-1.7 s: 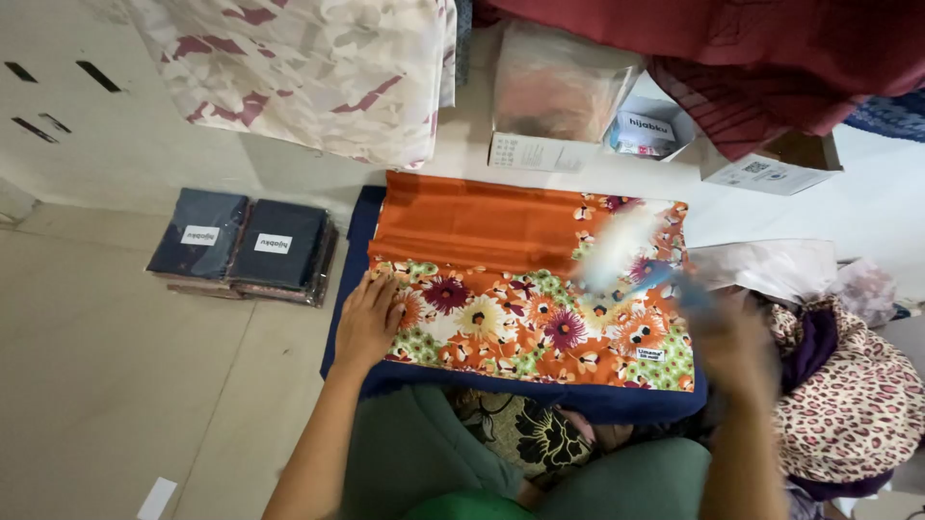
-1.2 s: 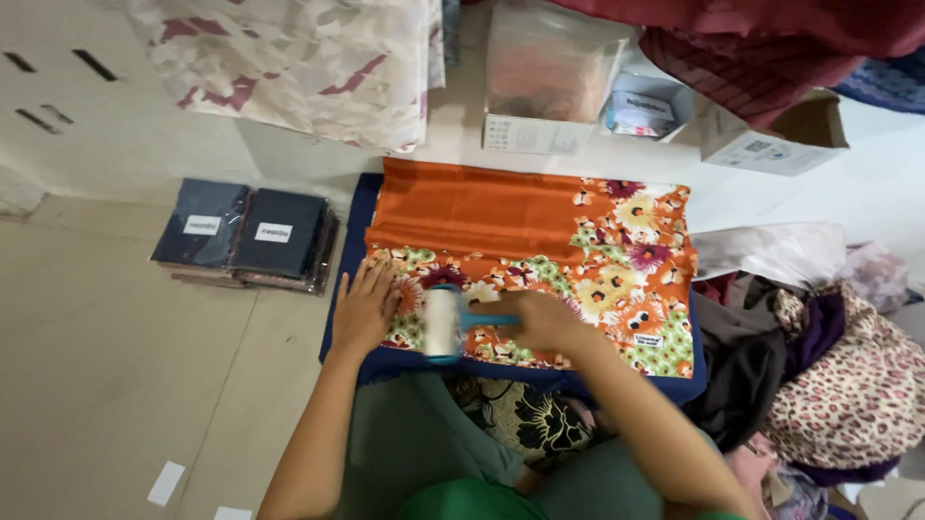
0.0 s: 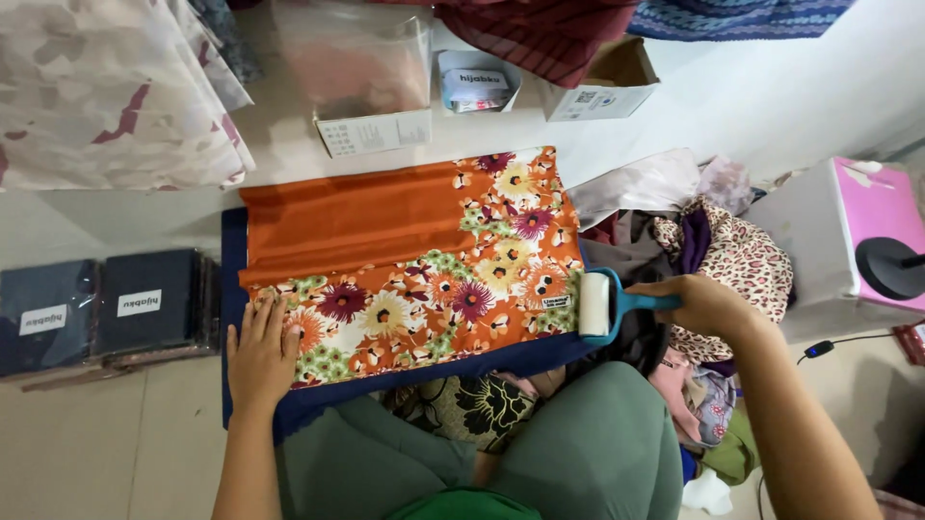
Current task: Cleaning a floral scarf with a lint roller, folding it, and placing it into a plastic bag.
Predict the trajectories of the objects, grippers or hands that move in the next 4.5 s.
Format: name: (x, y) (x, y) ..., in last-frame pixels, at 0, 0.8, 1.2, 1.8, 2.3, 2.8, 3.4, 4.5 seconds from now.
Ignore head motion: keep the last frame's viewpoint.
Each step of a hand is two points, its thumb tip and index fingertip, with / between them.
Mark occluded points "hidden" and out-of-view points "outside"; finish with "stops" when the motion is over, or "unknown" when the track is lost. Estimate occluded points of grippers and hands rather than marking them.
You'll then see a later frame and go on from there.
blue-handled lint roller: (616, 303) (630, 91) stops
orange floral scarf: (412, 267) (412, 267) (415, 270) (411, 261) (412, 258) (413, 238) (411, 235) (424, 312)
left hand: (296, 331)/(284, 299) (297, 329)/(286, 296) (277, 355)/(276, 354) (248, 362)/(250, 357) (247, 344)/(245, 340) (229, 225)/(223, 225) (248, 211)/(233, 201) (205, 372)/(208, 372)
right hand: (659, 322)/(630, 291) (663, 94)/(659, 73) (581, 315)/(572, 300) (571, 332)/(572, 315) (583, 296)/(582, 295) (563, 188)/(567, 184) (543, 171)/(544, 168) (621, 339)/(622, 353)

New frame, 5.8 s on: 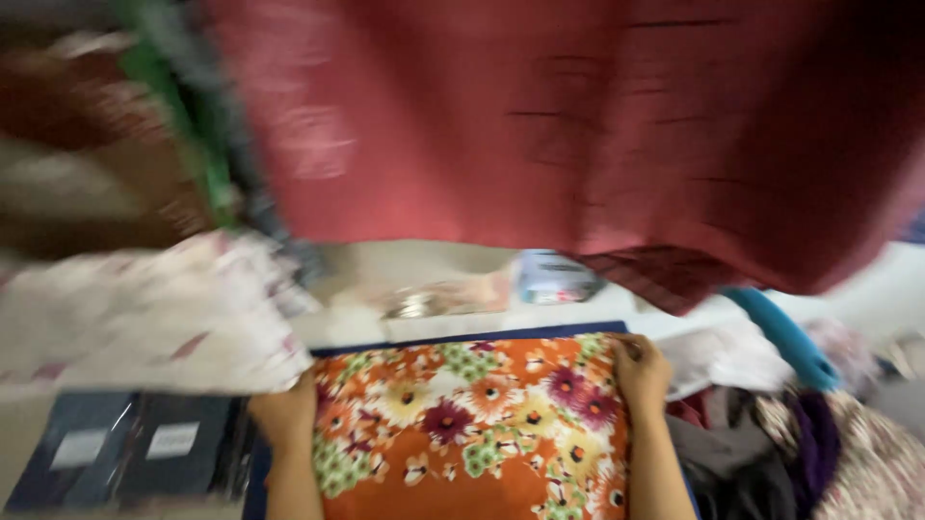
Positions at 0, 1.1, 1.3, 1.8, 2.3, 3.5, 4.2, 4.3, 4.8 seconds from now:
orange floral scarf: (471, 433) (475, 429) (474, 438) outside outside (466, 442) (478, 463) stops
left hand: (307, 362)/(293, 364) (280, 371)/(271, 354) (278, 380)/(272, 382) outside outside (294, 360)/(272, 334) (414, 378)/(397, 349) (372, 379)/(352, 348) (370, 430)/(354, 388)
right hand: (615, 342)/(615, 338) (626, 340)/(630, 339) (640, 343)/(644, 343) (763, 457)/(763, 452) outside (618, 333)/(621, 328) (430, 405)/(429, 368) (514, 377)/(516, 351) (443, 488)/(452, 428)

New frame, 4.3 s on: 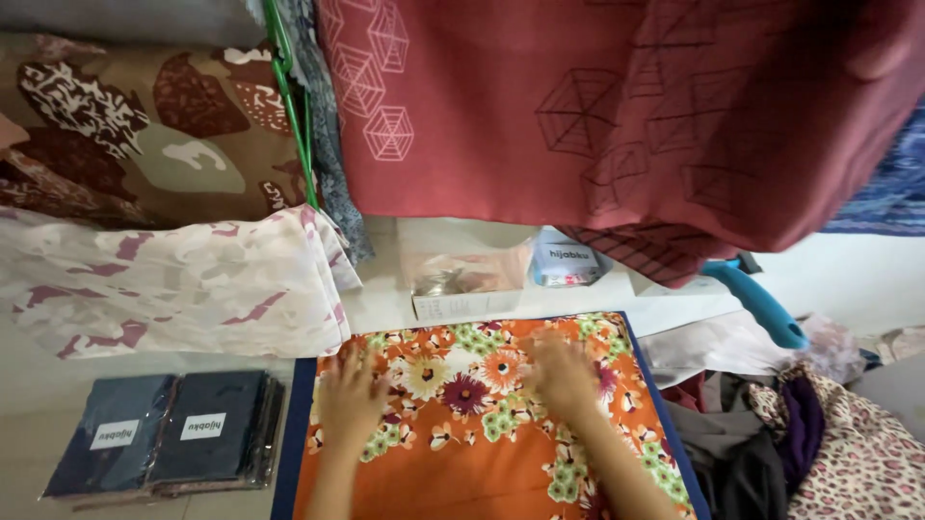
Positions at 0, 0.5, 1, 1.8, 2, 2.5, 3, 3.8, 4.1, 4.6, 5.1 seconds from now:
blue-handled lint roller: (734, 282) (734, 282) (734, 282) (584, 363) (446, 469) (341, 379) (483, 481) (483, 507) (486, 416) (496, 447) (538, 396)
left hand: (395, 371)/(374, 343) (394, 417)/(378, 380) (375, 462)/(353, 422) (339, 491)/(320, 461) (340, 492)/(314, 461) stops
right hand: (527, 368)/(527, 345) (463, 469)/(470, 415) (665, 450)/(673, 413) (633, 441)/(630, 433) (467, 518)/(458, 478) (350, 418)/(344, 388) outside/(476, 482) outside/(493, 518) (485, 467)/(490, 435) (498, 508)/(503, 463) (541, 444)/(544, 410)

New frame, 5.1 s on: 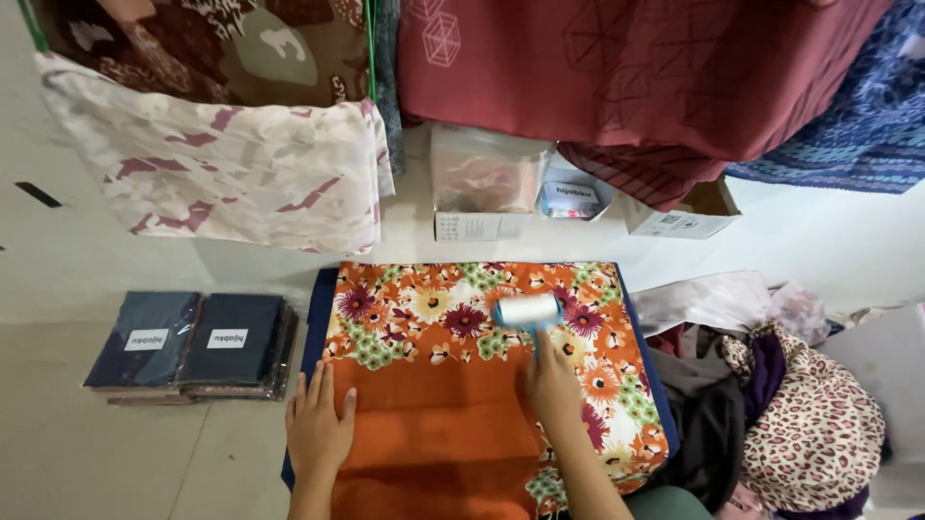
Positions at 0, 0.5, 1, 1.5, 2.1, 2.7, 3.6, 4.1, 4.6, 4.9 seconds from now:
blue-handled lint roller: (532, 324) (548, 372) (575, 326) (592, 380) (605, 297) (644, 409) (528, 410) (668, 410) (714, 209) (707, 224)
right hand: (532, 358)/(536, 330) (548, 418)/(556, 383) (577, 362)/(583, 331) (593, 430)/(602, 394) (607, 326)/(613, 304) (650, 455)/(658, 415) (549, 423)/(531, 405) (705, 424)/(683, 400) (725, 236)/(727, 214) (783, 238)/(758, 226)

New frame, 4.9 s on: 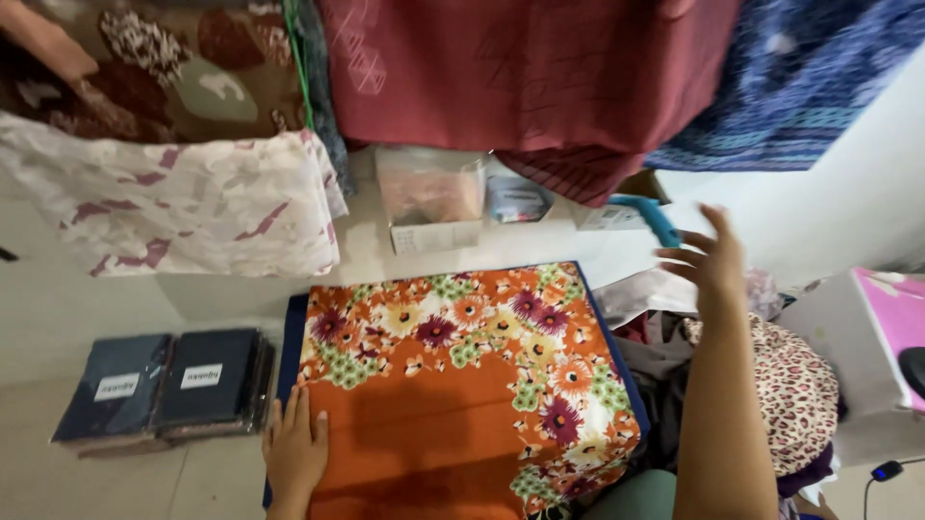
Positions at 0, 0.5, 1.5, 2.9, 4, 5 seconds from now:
orange floral scarf: (460, 397) (467, 396) (469, 438) (470, 464) (457, 372) (467, 359)
left hand: (323, 411)/(303, 387) (322, 312)/(312, 307) (269, 404)/(269, 406) (308, 397)/(304, 381) (320, 298)/(309, 302) (354, 325)/(336, 299)
right hand: (714, 214)/(694, 207) (564, 277)/(579, 259) (646, 347)/(642, 341) (601, 354)/(600, 339) (574, 262)/(579, 264) (602, 280)/(592, 276)

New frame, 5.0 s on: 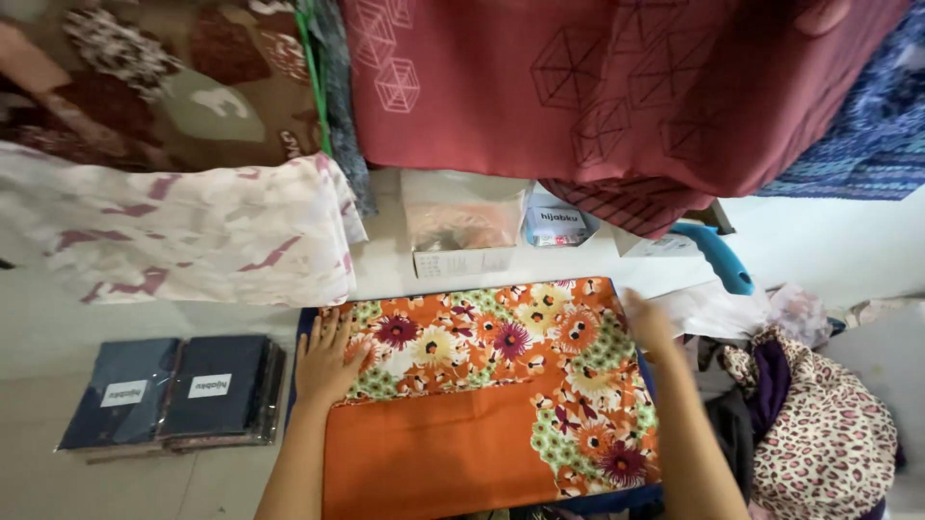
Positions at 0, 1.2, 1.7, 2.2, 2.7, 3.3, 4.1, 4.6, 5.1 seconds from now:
blue-handled lint roller: (704, 241) (401, 353) (442, 397) (437, 327) (494, 330) (539, 364) (588, 361) (599, 345) (596, 297)
left hand: (367, 345)/(349, 315) (360, 363)/(350, 339) stops
right hand: (636, 305)/(624, 298) (419, 382)/(407, 354) (452, 436)/(446, 402) (440, 363)/(441, 332) (494, 360)/(498, 333) (537, 403)/(546, 370) (592, 392)/(593, 365) (602, 380)/(604, 352) (603, 325)/(603, 301)

